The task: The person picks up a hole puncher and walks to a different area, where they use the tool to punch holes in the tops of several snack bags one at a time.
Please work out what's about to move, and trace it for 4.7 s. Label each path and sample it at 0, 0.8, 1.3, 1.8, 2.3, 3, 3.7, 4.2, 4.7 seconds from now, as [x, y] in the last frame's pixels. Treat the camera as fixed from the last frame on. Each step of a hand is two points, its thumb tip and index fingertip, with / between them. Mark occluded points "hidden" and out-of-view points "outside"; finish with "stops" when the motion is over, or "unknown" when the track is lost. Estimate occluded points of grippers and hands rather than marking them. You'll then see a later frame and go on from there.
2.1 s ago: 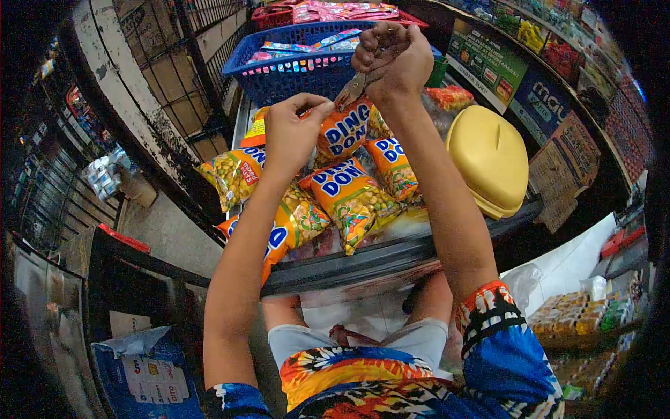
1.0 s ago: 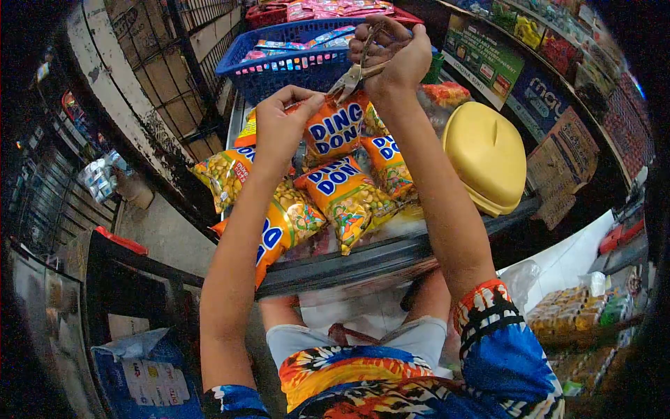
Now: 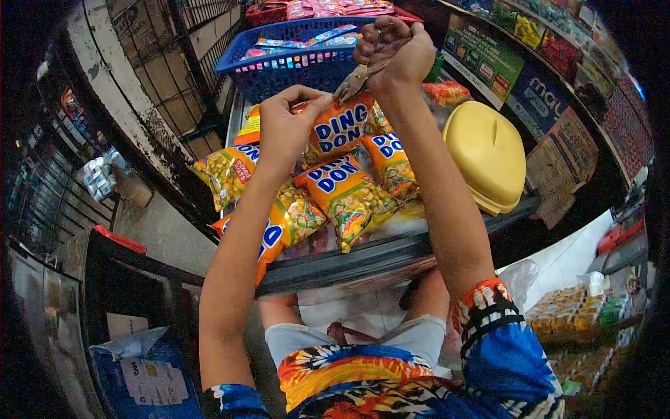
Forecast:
metal plier-style hole puncher: [359, 75] [408, 59] [389, 75] [369, 89] [377, 86] [386, 77] [382, 79] stops
orange Ding Dong snack bag: [339, 129] [333, 124] [309, 106] [308, 119] [304, 103] [293, 84] stops
orange Ding Dong snack bag: [377, 117] [377, 117] [377, 117] [377, 117] [377, 117] [393, 110] [388, 105] [385, 98] [346, 108]
left hand: [327, 99]/[327, 100] [311, 89]/[311, 91] [259, 84]/[258, 87] [300, 115]/[280, 88] [291, 95]/[287, 75] [373, 108]/[349, 96] [371, 96]/[369, 108] [347, 71]/[346, 76] [312, 87]/[317, 83]
right hand: [419, 25]/[378, 19] [467, 42]/[439, 23] [416, 21]/[385, 18] [379, 29]/[351, 35] [395, 34]/[368, 33] [418, 36]/[399, 25] [412, 37]/[389, 28] [415, 43]/[391, 34] [408, 34]/[380, 31]

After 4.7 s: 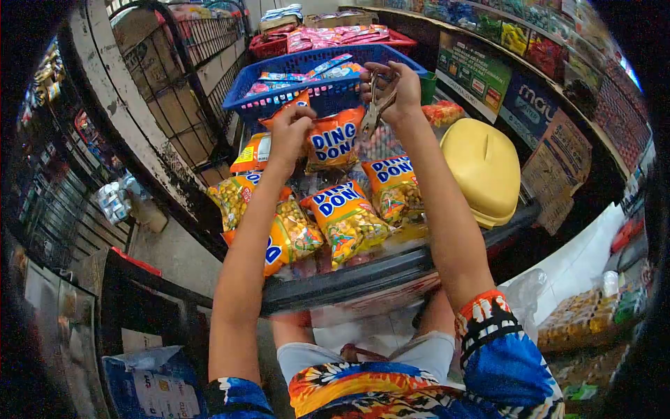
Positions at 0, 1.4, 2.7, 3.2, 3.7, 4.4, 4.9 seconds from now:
metal plier-style hole puncher: [373, 112] [361, 118] stops
left hand: [308, 121]/[313, 118] [331, 125]/[326, 122] stops
right hand: [392, 62]/[366, 63] [345, 75]/[330, 87] stops

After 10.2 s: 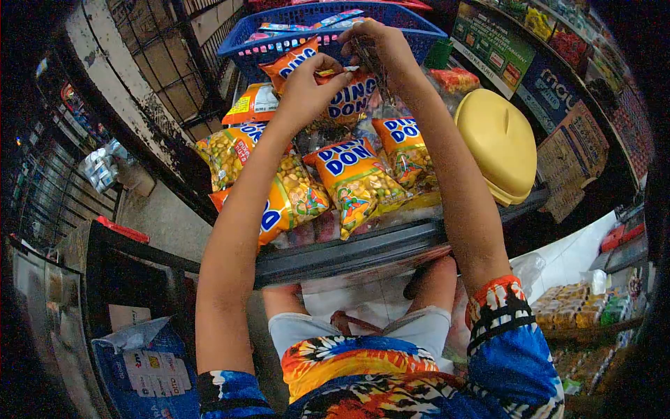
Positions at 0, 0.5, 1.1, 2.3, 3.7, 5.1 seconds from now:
right hand: [355, 25]/[339, 39] [355, 25]/[341, 40] [354, 31]/[342, 41] [358, 28]/[356, 37] [356, 28]/[347, 42] [351, 34]/[342, 47]

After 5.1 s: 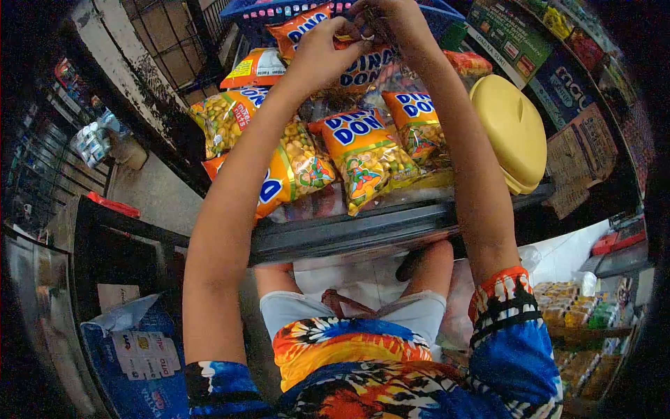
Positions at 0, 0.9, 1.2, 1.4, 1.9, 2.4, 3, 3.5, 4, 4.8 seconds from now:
metal plier-style hole puncher: [396, 47] [397, 46] [405, 44] [408, 37] [405, 24] [405, 28] [407, 31] stops
orange Ding Dong snack bag: [361, 69] [360, 68] [362, 64] [357, 63] [369, 71] [375, 72] stops
left hand: [366, 44]/[355, 32] [367, 44]/[354, 35] [363, 36]/[354, 38] [353, 31]/[350, 33] [364, 41]/[359, 44] [377, 43]/[373, 41] [380, 46]/[376, 46] stops
right hand: [372, 0]/[360, 12] outside/[369, 6] outside outside outside outside outside outside outside outside

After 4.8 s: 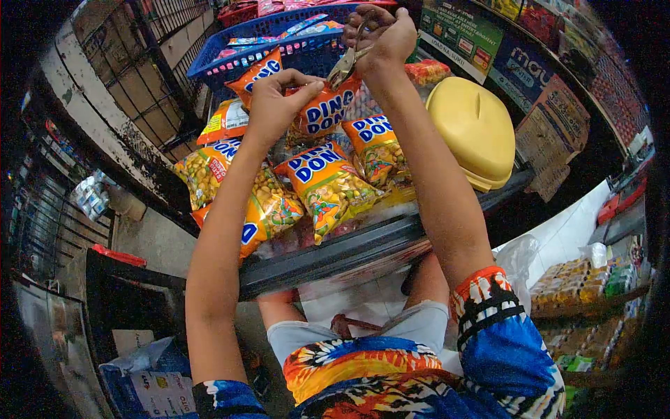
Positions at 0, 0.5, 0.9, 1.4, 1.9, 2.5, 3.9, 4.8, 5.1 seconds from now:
metal plier-style hole puncher: [347, 62] [344, 62] [349, 58] [345, 60] [347, 61] [348, 60] [344, 61] [347, 58] [383, 47]
left hand: [319, 85]/[318, 85] [318, 87]/[318, 85] [314, 86]/[314, 87] [315, 83]/[316, 81] [315, 85]/[318, 83] [317, 86]/[318, 84] [313, 82]/[314, 80] [314, 84]/[315, 82] [305, 78]/[303, 81]
right hand: [405, 10]/[366, 8] [400, 1]/[367, 7] outside [406, 3]/[358, 3] [405, 9]/[361, 6] [405, 10]/[369, 11] [403, 15]/[368, 9] [405, 10]/[370, 8] [441, 31]/[416, 17]

